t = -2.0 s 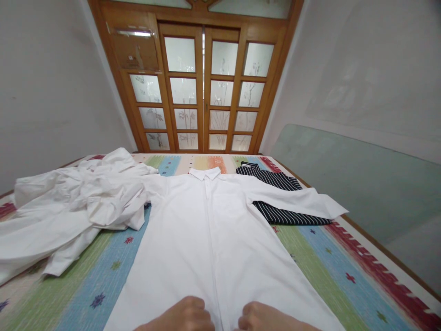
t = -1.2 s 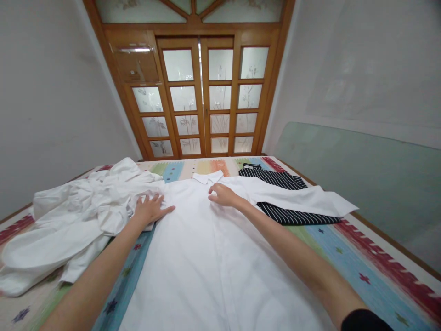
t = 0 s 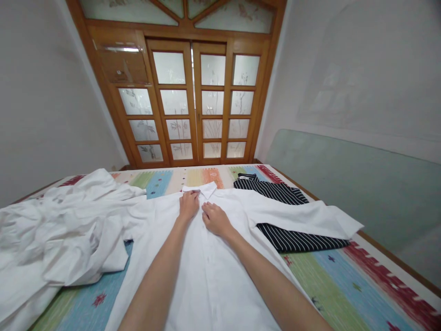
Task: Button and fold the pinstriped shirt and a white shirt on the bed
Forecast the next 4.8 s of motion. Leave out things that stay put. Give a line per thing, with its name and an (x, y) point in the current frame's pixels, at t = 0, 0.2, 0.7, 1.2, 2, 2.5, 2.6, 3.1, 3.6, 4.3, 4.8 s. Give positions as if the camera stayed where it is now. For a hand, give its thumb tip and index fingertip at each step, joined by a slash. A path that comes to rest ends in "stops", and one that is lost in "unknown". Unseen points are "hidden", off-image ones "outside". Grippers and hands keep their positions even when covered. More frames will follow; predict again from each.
right hand: (204, 214)/(200, 210) (205, 213)/(201, 210) (200, 195)/(202, 197) (201, 198)/(202, 197) (207, 190)/(206, 193) (205, 191)/(204, 194) (205, 191)/(204, 195) (204, 192)/(202, 195) stops

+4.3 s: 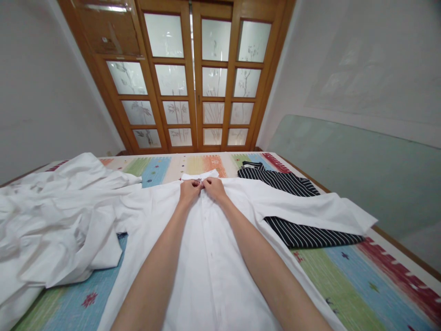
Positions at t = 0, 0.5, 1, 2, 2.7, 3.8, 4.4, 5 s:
left hand: (203, 185)/(202, 187) (202, 185)/(202, 187) (201, 186)/(201, 187) (201, 183)/(199, 182) (200, 182)/(201, 183) (196, 185)/(194, 173) (194, 186)/(200, 188) (194, 193)/(195, 191)
right hand: (205, 182)/(201, 187) (204, 184)/(201, 186) (203, 183)/(201, 185) (203, 186)/(201, 186) (201, 184)/(202, 186) (205, 182)/(204, 183) (204, 183)/(204, 184) (202, 194)/(202, 186)

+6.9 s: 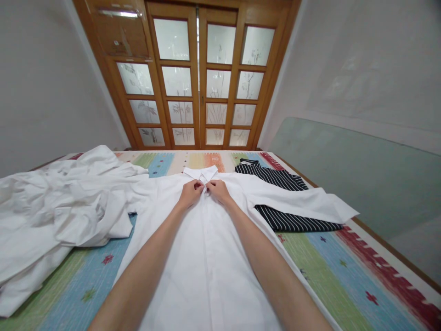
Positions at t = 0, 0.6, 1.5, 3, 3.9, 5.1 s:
right hand: (208, 186)/(204, 190) (205, 190)/(203, 189) (205, 190)/(203, 189) (206, 188)/(204, 189) (202, 190)/(204, 187) (204, 242)/(200, 236)

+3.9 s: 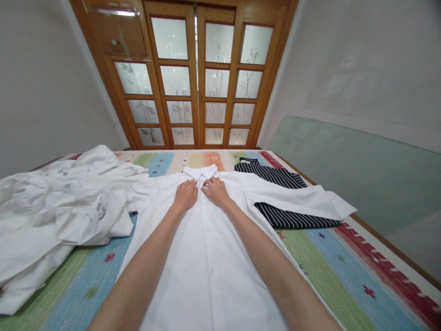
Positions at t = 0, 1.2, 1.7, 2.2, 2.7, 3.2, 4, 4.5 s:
left hand: (195, 188)/(197, 183) (200, 192)/(205, 188) (198, 190)/(203, 183) (202, 187)/(204, 184) (202, 187)/(202, 189) (197, 194)/(201, 189) (203, 207)/(207, 204) (204, 206)/(205, 206)
right hand: (202, 189)/(204, 186) (204, 239)/(200, 233) (204, 236)/(207, 230) (200, 232)/(207, 225) (200, 229)/(208, 223) (207, 228)/(213, 236) (205, 206)/(210, 208) (207, 204)/(208, 208)

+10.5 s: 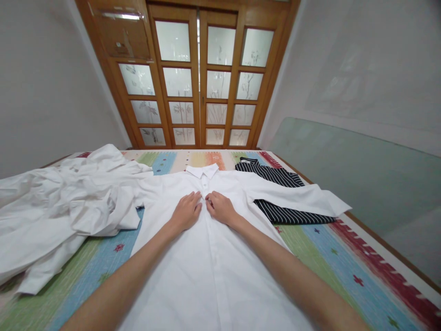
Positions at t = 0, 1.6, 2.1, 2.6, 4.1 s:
white button-up shirt: (210, 232) (211, 242) (211, 233) (211, 234) (209, 241)
left hand: (200, 205)/(203, 196) outside unknown
right hand: (207, 203)/(205, 200) (204, 201)/(201, 195) (202, 186)/(202, 179) (205, 189)/(203, 182) (224, 196)/(223, 190)

